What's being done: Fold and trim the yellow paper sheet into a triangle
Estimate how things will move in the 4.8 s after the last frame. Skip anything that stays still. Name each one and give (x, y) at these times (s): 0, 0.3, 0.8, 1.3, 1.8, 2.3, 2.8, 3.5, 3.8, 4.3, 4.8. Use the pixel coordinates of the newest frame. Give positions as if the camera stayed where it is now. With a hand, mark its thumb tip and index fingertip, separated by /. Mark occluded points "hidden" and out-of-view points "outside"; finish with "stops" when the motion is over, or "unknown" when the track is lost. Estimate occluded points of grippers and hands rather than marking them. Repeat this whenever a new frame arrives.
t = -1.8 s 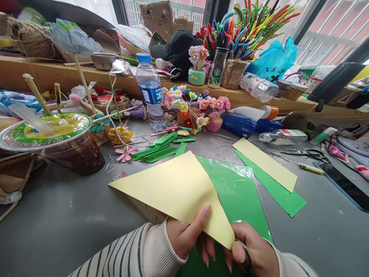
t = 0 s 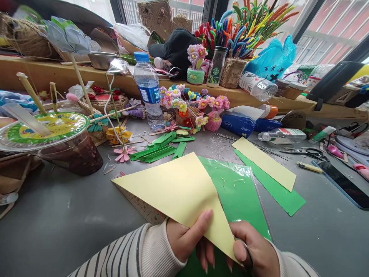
large yellow paper sheet: (182, 195) (183, 197) (184, 197) (185, 197) (186, 197) (186, 198) (187, 198) stops
small silver scissors: (240, 243) (239, 241) (236, 239) (235, 238) (235, 237) (235, 238) (235, 236) (235, 234) stops
left hand: (212, 208)/(213, 264) (212, 209)/(211, 267) (212, 209)/(212, 265) (211, 210)/(211, 266) (213, 211)/(213, 270) (213, 210)/(213, 269) (215, 213)/(214, 270) (216, 214)/(215, 273) stops
right hand: (238, 250)/(212, 267) (240, 248)/(212, 266) (241, 250)/(211, 266) (244, 251)/(215, 273) (245, 249)/(215, 266) (242, 248)/(212, 263) (243, 248)/(212, 263) (242, 243)/(212, 260) (243, 243)/(211, 261) (244, 242)/(212, 261) (242, 243)/(216, 268)

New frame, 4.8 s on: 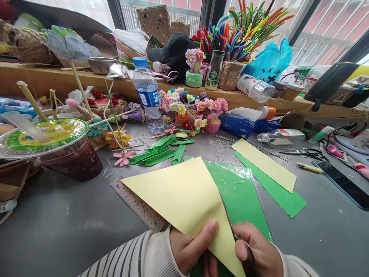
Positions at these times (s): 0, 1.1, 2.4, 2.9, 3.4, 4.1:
large yellow paper sheet: (189, 202) hidden (174, 191) stops
right hand: (242, 247)/(217, 273) (237, 247)/(219, 261) (241, 258)/(219, 271) (242, 255)/(216, 269) (244, 255)/(213, 268) (245, 254)/(210, 262)

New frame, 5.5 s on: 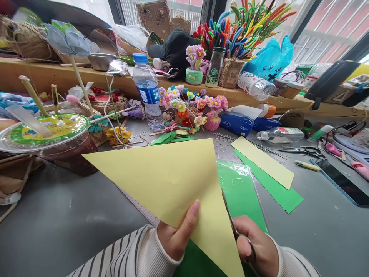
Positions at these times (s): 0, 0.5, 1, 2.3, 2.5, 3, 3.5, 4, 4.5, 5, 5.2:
right hand: (242, 243)/(228, 258) (242, 246)/(225, 257) (240, 244)/(222, 259) (241, 242)/(211, 254) (241, 240)/(209, 252) (241, 238)/(208, 250) (242, 240)/(208, 251) (240, 240)/(211, 251) (241, 239)/(210, 251) (240, 239)/(209, 249) (238, 237)/(210, 247)

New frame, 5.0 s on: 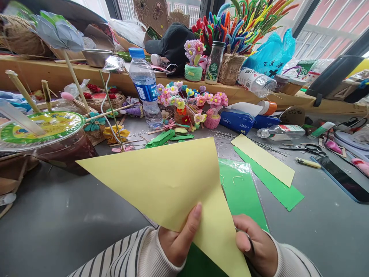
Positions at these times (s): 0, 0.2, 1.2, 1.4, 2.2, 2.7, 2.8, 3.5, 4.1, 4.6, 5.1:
large yellow paper sheet: (180, 190) (179, 190) (183, 193) (183, 193) (183, 193) (182, 193) (182, 193) (185, 194) (175, 180) (210, 221) (203, 225)
small silver scissors: (238, 230) (238, 229) (237, 224) (239, 228) (238, 227) (238, 227) (237, 226) (238, 216) (256, 187) (255, 186) (244, 180)
left hand: (199, 206)/(203, 195) (198, 206)/(203, 194) (202, 213)/(208, 201) (200, 210)/(204, 200) (201, 211)/(204, 198) (200, 210)/(202, 198) (200, 210)/(202, 197) (199, 210)/(202, 198) (186, 199)/(189, 185) (181, 193)/(206, 186) (147, 181)/(151, 174)
right hand: (241, 239)/(209, 248) (239, 237)/(210, 247) (247, 238)/(209, 241) (249, 242)/(208, 245) (246, 241)/(208, 245) (243, 242)/(211, 249) (243, 243)/(213, 250) (245, 230)/(236, 249) (241, 191)/(255, 203) (242, 188)/(251, 194) (254, 182)/(251, 179)

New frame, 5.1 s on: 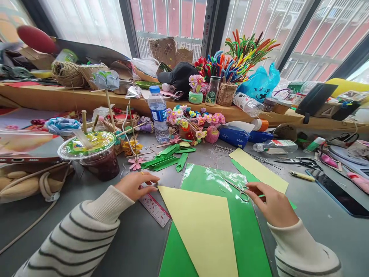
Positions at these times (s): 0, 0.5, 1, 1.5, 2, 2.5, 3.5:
large yellow paper sheet: (203, 227) (201, 230) (211, 222) (223, 197) (218, 182) (214, 181) (217, 178)
left hand: (157, 187)/(160, 181) (168, 203)/(164, 199) (175, 184)/(173, 188) (206, 203)/(219, 195) (205, 214)/(221, 204) (205, 215)/(223, 205) (205, 205)/(217, 205)
right hand: (247, 190)/(245, 188) (223, 219)/(225, 201) (232, 200)/(230, 196) (248, 225)/(235, 208) (222, 241)/(222, 209) (219, 251)/(224, 206) (230, 220)/(219, 216)

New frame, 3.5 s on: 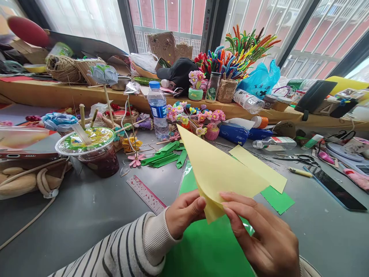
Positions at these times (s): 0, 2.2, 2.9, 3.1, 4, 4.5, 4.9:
large yellow paper sheet: (219, 173) (206, 222) (202, 220) (201, 218) (195, 222) (207, 221) (215, 224)
left hand: (207, 200)/(219, 200) outside/(213, 238) (195, 272)/(204, 211) (200, 263)/(207, 205) outside/(203, 223) outside/(214, 216) outside/(215, 219)
right hand: (232, 214)/(222, 210) (268, 237)/(266, 237) (214, 268)/(204, 210) (216, 257)/(207, 205) (231, 202)/(228, 181) (238, 204)/(230, 186) (240, 200)/(233, 197)

